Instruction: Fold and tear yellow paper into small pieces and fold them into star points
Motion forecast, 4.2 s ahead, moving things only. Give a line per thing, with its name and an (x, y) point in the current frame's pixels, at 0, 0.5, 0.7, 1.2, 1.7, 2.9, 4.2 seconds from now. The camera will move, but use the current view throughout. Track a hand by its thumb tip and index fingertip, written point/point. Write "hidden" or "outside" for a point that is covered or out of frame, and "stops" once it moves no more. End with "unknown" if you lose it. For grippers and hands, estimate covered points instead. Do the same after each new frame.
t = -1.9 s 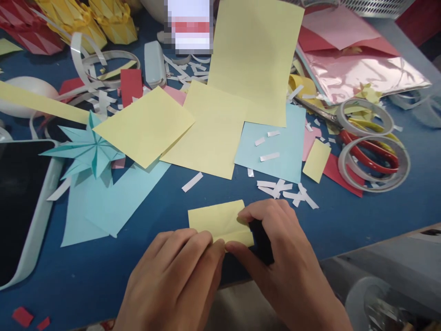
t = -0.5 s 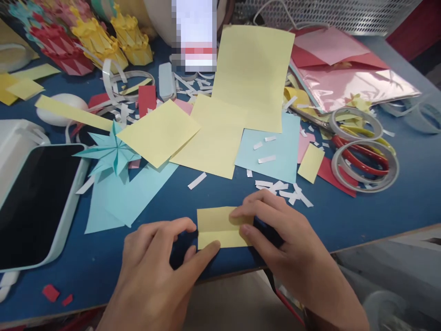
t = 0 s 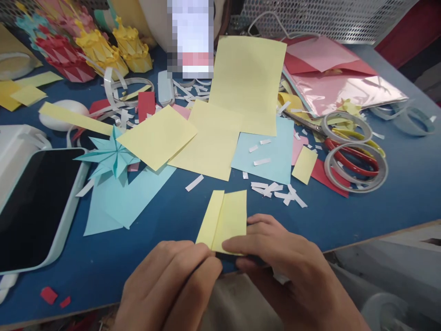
small folded yellow paper: (224, 222) (223, 230) (224, 233) (217, 236) (216, 226) stops
right hand: (245, 250)/(222, 254) (248, 240)/(226, 250) (257, 223)/(244, 241) (235, 242)/(231, 259) (230, 221)/(231, 238) (225, 217)/(230, 232) (232, 215)/(226, 220)

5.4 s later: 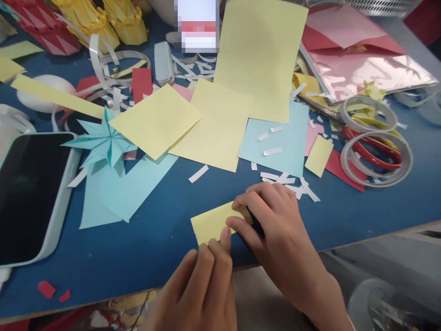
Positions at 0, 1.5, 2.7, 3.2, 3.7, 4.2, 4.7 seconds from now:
left hand: (221, 274)/(227, 244) (209, 266)/(230, 238) (184, 288)/(202, 262) (211, 251)/(225, 238) (206, 256)/(219, 245) (214, 230)/(208, 238) (213, 239)/(219, 236)
right hand: (235, 208)/(235, 219) (242, 207)/(239, 226) (252, 212)/(233, 216) (247, 242)/(230, 247) (239, 232)/(231, 249) (239, 218)/(240, 240) (234, 218)/(239, 234)

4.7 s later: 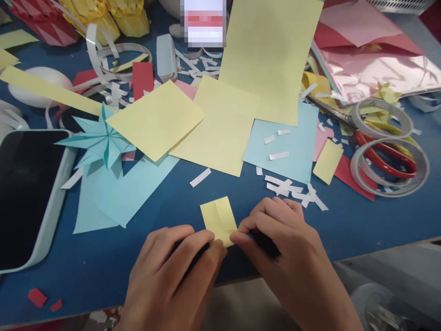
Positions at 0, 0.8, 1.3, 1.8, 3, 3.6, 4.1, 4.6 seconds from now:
small folded yellow paper: (220, 222) (220, 222) (220, 223) (219, 227) (238, 235) (226, 240) (222, 237) (220, 230)
left hand: (214, 248)/(222, 244) (216, 268)/(235, 245) (201, 277)/(226, 256) (193, 283)/(216, 262) (226, 255)/(237, 243) (204, 256)/(217, 240) (202, 273)/(216, 253) (212, 254)/(217, 249)
right hand: (237, 225)/(243, 244) (242, 219)/(240, 234) (241, 217)/(241, 238) (237, 226)/(203, 212) (256, 235)/(239, 247) (248, 248)/(230, 256) (248, 251)/(227, 249) (237, 231)/(231, 248)

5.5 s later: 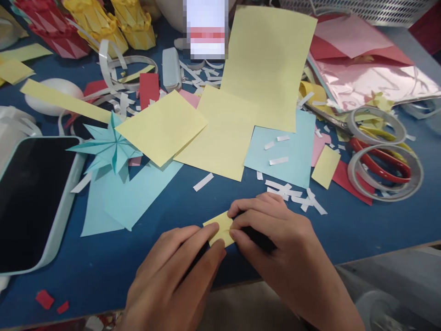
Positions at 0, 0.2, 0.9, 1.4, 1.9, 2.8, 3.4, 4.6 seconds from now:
left hand: (210, 255)/(224, 242) (215, 252)/(223, 239) (212, 250)/(215, 256) (223, 252)/(228, 242) (211, 258)/(224, 242) (212, 264)/(226, 246) (214, 267)/(229, 248) (213, 262)/(234, 244)
right hand: (237, 221)/(234, 243) (238, 227)/(236, 249) (239, 224)/(239, 248) (239, 222)/(241, 246) (237, 222)/(237, 242) (237, 219)/(232, 228) (239, 218)/(229, 236) (235, 217)/(233, 240)

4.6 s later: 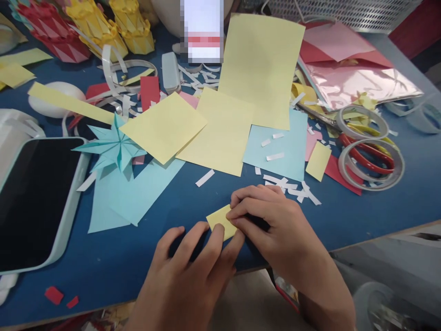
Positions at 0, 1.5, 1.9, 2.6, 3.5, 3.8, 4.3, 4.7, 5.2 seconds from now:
left hand: (217, 252)/(236, 236) (208, 265)/(221, 245) (207, 261)/(223, 239) (201, 262)/(229, 236) (199, 260)/(231, 239) (201, 270)/(227, 245) (199, 273)/(221, 249) (200, 263)/(219, 237) (203, 255)/(231, 225)
right hand: (236, 210)/(235, 231) (238, 223)/(226, 224) (237, 217)/(232, 232) (242, 216)/(238, 231) (244, 216)/(241, 229) (241, 222)/(229, 225) (248, 217)/(228, 222) (244, 213)/(223, 208) (242, 213)/(222, 202)

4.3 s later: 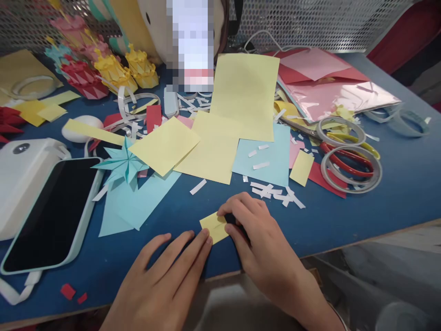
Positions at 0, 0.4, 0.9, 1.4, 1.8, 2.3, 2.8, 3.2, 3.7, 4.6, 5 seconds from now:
left hand: (192, 273)/(213, 252) (193, 264)/(212, 241) (196, 257)/(221, 229) (190, 262)/(218, 235) (196, 268)/(216, 240) (200, 262)/(215, 239) (214, 250)/(215, 236) (214, 248)/(216, 239) (212, 246)/(218, 249) (207, 238)/(210, 227) (200, 230)/(201, 223)
right hand: (236, 221)/(217, 225) (233, 217)/(215, 214) (230, 217)/(213, 208) (222, 225)/(213, 220) (223, 228)/(213, 224) (223, 225)/(207, 201) (222, 227)/(206, 203) (224, 225)/(207, 206) (222, 226)/(210, 217) (230, 238)/(220, 248) (232, 246)/(228, 262)

